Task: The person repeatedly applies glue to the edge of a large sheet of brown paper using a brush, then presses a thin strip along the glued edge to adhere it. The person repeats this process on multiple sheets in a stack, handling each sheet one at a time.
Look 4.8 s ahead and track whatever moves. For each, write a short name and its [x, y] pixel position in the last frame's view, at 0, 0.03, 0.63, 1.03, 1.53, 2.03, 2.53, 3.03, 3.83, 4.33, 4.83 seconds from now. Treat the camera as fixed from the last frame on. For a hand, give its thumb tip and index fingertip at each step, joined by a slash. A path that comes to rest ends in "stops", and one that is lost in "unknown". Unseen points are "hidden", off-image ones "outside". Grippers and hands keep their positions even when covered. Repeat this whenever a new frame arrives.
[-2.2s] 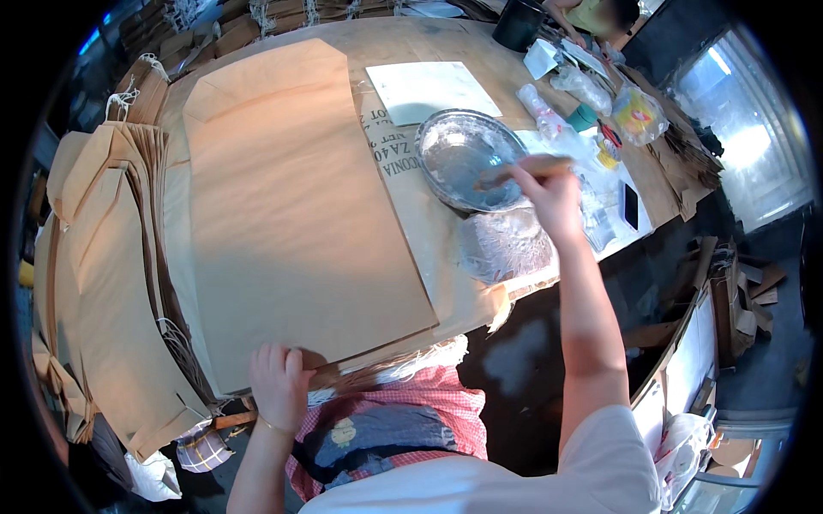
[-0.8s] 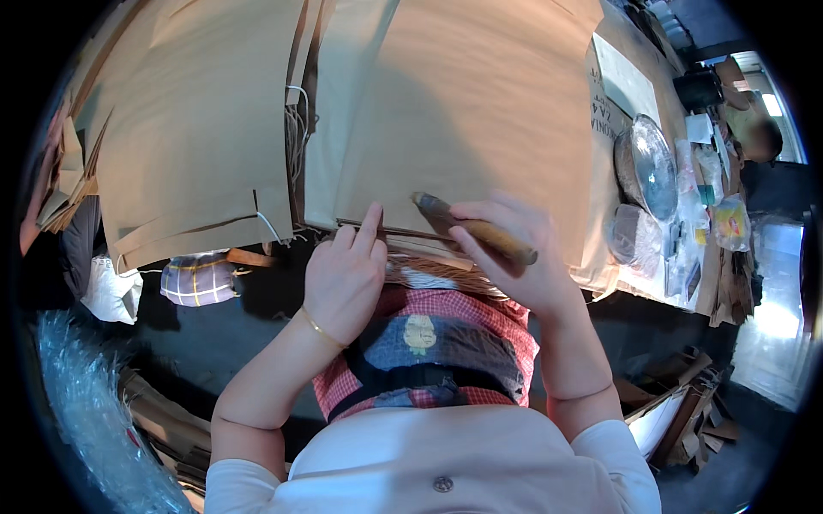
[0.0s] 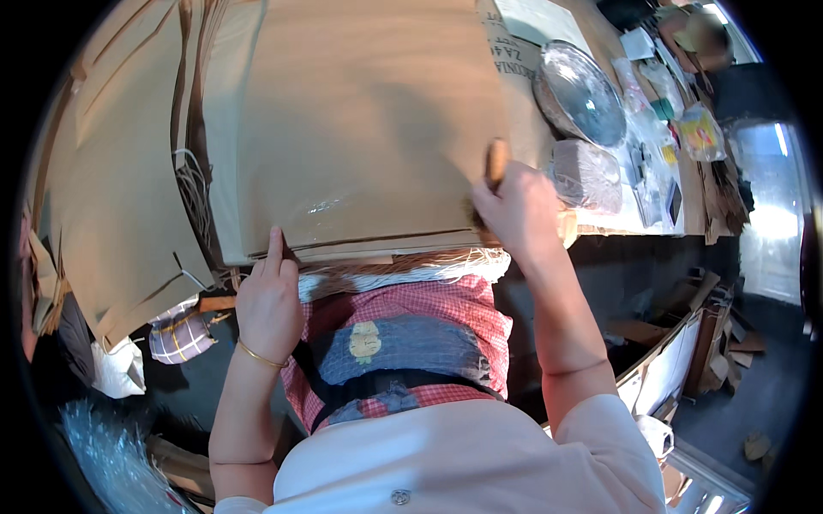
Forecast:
wooden-handled glue brush: [490, 188] [492, 183] [607, 196] stops
white string: hidden hidden [411, 337] [375, 350] [399, 207] [404, 205] [387, 211] [376, 217] [468, 221] [525, 227] [405, 248]
left hand: [287, 286]/[287, 276] [286, 286]/[286, 277] [318, 386]/[306, 380] [302, 359]/[310, 352] [251, 233]/[249, 225] [273, 227]/[275, 219] [292, 256]/[295, 225] [287, 256]/[293, 218] [288, 213]/[279, 212] [341, 255]/[275, 190] [323, 252]/[269, 192]
right hand: [491, 182]/[503, 191] [492, 178]/[502, 186] [471, 306]/[461, 282] [427, 326]/[411, 293] [523, 218]/[520, 212] [501, 216]/[523, 211] [484, 211]/[485, 208] [485, 205]/[490, 206] [479, 193]/[490, 189] [434, 226]/[472, 170] [493, 200]/[512, 182]

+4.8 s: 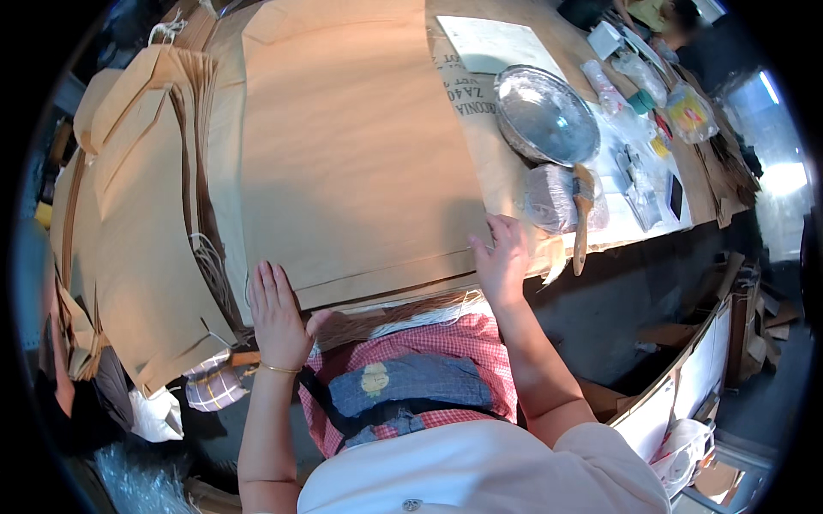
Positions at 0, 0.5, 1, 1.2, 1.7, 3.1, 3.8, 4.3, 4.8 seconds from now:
wooden-handled glue brush: [583, 212] [583, 212] [583, 212] [583, 212] [586, 211] [475, 241] [577, 205] stops
brown paper bag: [354, 141] [335, 150] [132, 240] [139, 246] [145, 257] stops
white string: [391, 301] [295, 333] [256, 308] [233, 315] [216, 339] stops
white string: hidden hidden hidden hidden hidden hidden hidden [364, 355] [375, 331]
left hand: [326, 311]/[273, 266] [280, 308]/[274, 304] [127, 381]/[138, 382] [121, 366]/[127, 369] [338, 359]/[335, 355] [313, 330]/[305, 327] [338, 355]/[336, 348] [333, 376]/[333, 372] [252, 350]/[248, 343]
right hand: [473, 241]/[488, 220] [518, 251]/[508, 234] [264, 279]/[255, 266] [229, 314]/[224, 297] [597, 234]/[580, 206] [454, 227]/[475, 237] [560, 260]/[554, 243] [420, 353]/[410, 341] [515, 292]/[509, 286]

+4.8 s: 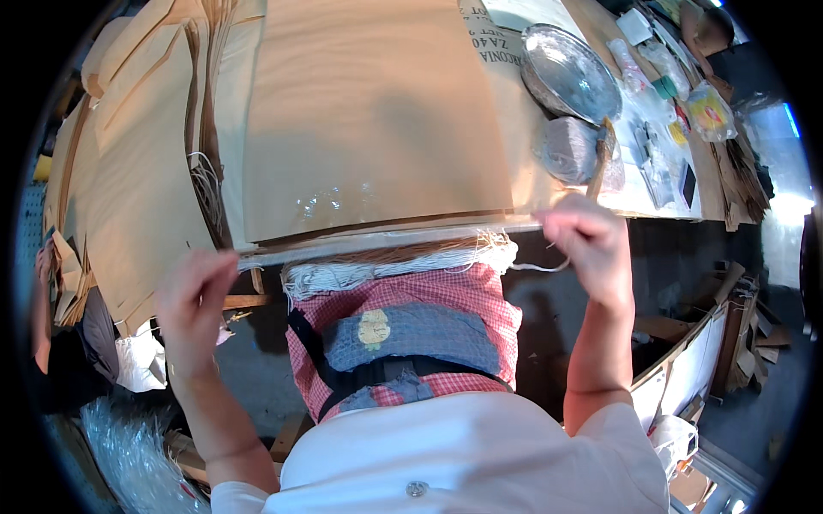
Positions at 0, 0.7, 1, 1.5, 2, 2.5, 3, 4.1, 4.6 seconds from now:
wooden-handled glue brush: [603, 157] [603, 157] [603, 157] [603, 157] [603, 157] [603, 157] [603, 157] [603, 157] [628, 169]
brown paper bag: [370, 87] [370, 87] [363, 89] [354, 93] [351, 94] [359, 76] [359, 76] [149, 183] [143, 159]
white string: [386, 240] [397, 194] [379, 193] [359, 191] [214, 233] [227, 227] [227, 227] [263, 273] hidden
left hand: [239, 267]/[235, 259] [273, 226]/[277, 213] [297, 242]/[308, 213] [293, 243]/[293, 203] [292, 218]/[288, 214] [368, 248]/[332, 181] [301, 234]/[260, 198] [113, 327]/[115, 328] [345, 249]/[344, 229]
right hand: [537, 228]/[531, 222] [495, 209]/[509, 196] [486, 199]/[490, 189] [483, 187]/[487, 189] [482, 183]/[489, 188] [385, 232]/[395, 173] [491, 186]/[506, 160] [300, 285]/[279, 271] [621, 170]/[627, 157]

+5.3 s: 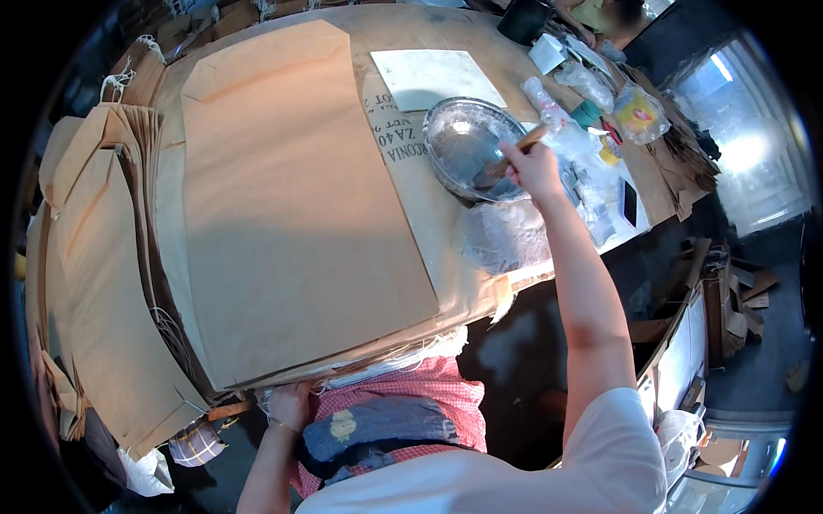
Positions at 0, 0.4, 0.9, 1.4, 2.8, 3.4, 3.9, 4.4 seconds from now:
wooden-handled glue brush: [511, 154] [515, 198] [272, 362] [340, 321] [520, 242] stops
brown paper bag: [293, 195] [293, 195] [293, 195] [293, 195] [293, 195] [293, 195] [288, 210] [295, 217]
white string: hidden hidden hidden hidden [330, 385] [336, 312] [335, 317] hidden
left hand: [307, 390]/[311, 379] [301, 415]/[304, 406] [269, 401]/[262, 398] [272, 394]/[264, 388] [209, 424]/[210, 418] [232, 355]/[229, 347] [261, 381]/[258, 352] [252, 344]/[241, 330]
right hand: [503, 142]/[512, 164] [528, 176]/[531, 185] [274, 366]/[268, 354] [334, 320]/[339, 318] [444, 358]/[435, 356] [427, 299]/[440, 293] [408, 308]/[404, 302] [385, 292]/[380, 268]

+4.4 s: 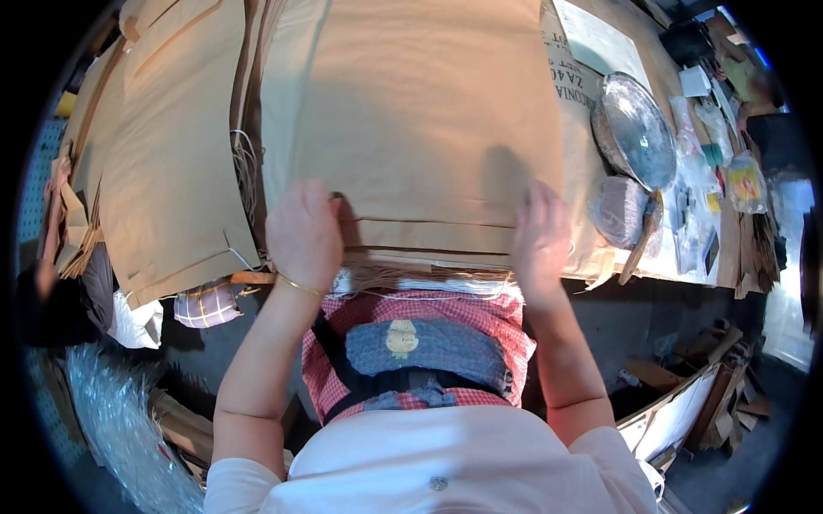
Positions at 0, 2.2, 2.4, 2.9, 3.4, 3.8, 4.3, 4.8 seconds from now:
wooden-handled glue brush: [647, 234] [647, 234] [647, 234] [657, 257] [484, 243] [413, 234] [535, 224] [423, 235]
brown paper bag: [431, 100] [155, 144] [158, 161] stops
white string: hidden [249, 253] [231, 265] stops
left hand: [340, 209]/[335, 188] [114, 282]/[119, 281] [126, 281]/[113, 285] [378, 293]/[379, 289] [401, 288]/[399, 285] [344, 286]/[337, 273] [342, 266]/[337, 254] [334, 267]/[334, 256]
right hand: [510, 213]/[519, 188] [274, 265]/[263, 234] [502, 301]/[485, 286] [651, 257]/[657, 247] [483, 239]/[480, 224] [387, 228]/[388, 225] [524, 206]/[539, 223] [412, 229]/[420, 224]

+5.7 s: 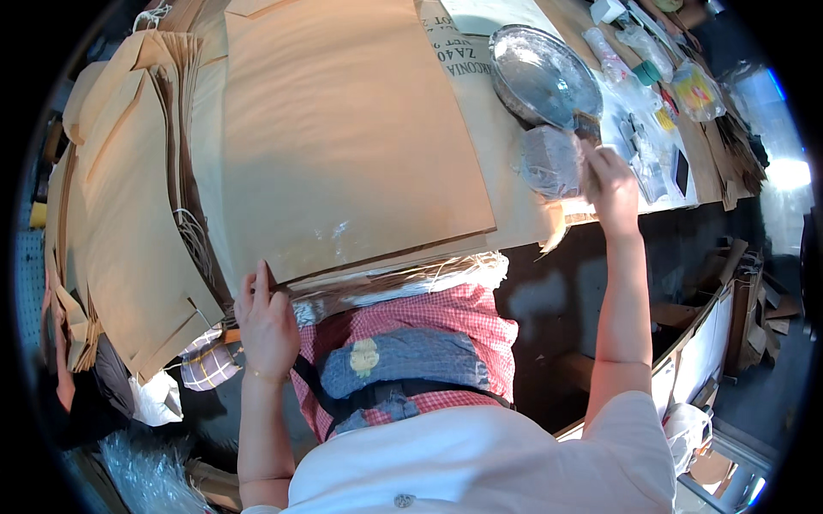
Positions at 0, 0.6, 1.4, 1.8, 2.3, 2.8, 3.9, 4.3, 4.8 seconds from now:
wooden-handled glue brush: [590, 152] [579, 168] stops
brown paper bag: [345, 118] [345, 118] [345, 118] [335, 116] [334, 125] [330, 132] [329, 116] [311, 113] [127, 235]
white string: hidden [354, 283] [373, 234] [357, 236] [340, 237] [345, 239] [225, 264] [277, 294] [253, 281]
left hand: [284, 309]/[281, 307] [213, 323]/[213, 319] [276, 282]/[280, 261] [289, 293]/[279, 255] [276, 285]/[266, 252] [276, 276]/[273, 263] [311, 285]/[255, 247] [256, 279]/[258, 290] [121, 371]/[129, 368]
right hand: [596, 165]/[589, 143] [499, 260]/[490, 254] [472, 201]/[482, 186] [456, 201]/[457, 201] [460, 203]/[465, 207] [460, 206]/[465, 210] [471, 208]/[491, 175] [486, 210]/[479, 188] [224, 281]/[214, 259]

